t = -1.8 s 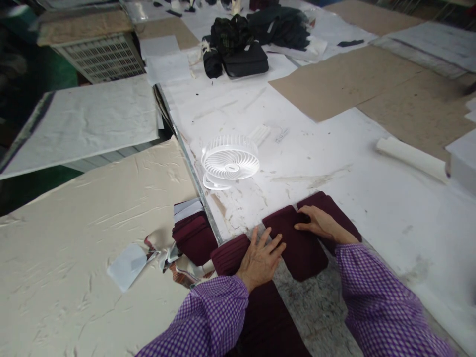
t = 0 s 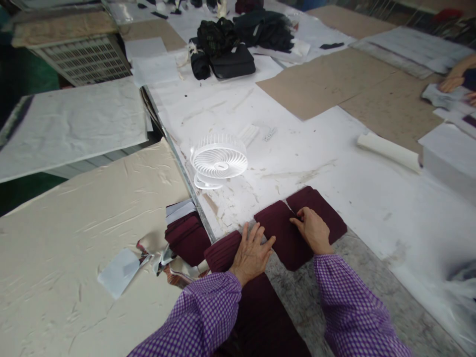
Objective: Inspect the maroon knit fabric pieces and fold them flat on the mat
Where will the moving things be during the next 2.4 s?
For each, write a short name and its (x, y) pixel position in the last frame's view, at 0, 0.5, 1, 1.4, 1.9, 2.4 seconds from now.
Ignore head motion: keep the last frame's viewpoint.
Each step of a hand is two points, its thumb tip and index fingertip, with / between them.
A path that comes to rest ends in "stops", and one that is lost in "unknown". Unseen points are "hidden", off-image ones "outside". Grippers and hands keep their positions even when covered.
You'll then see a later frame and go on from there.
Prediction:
right hand: (294, 216)/(299, 216) (283, 240)/(279, 232) (285, 247)/(282, 241) (293, 248)/(294, 250) (270, 223)/(275, 208) (279, 221)/(282, 205)

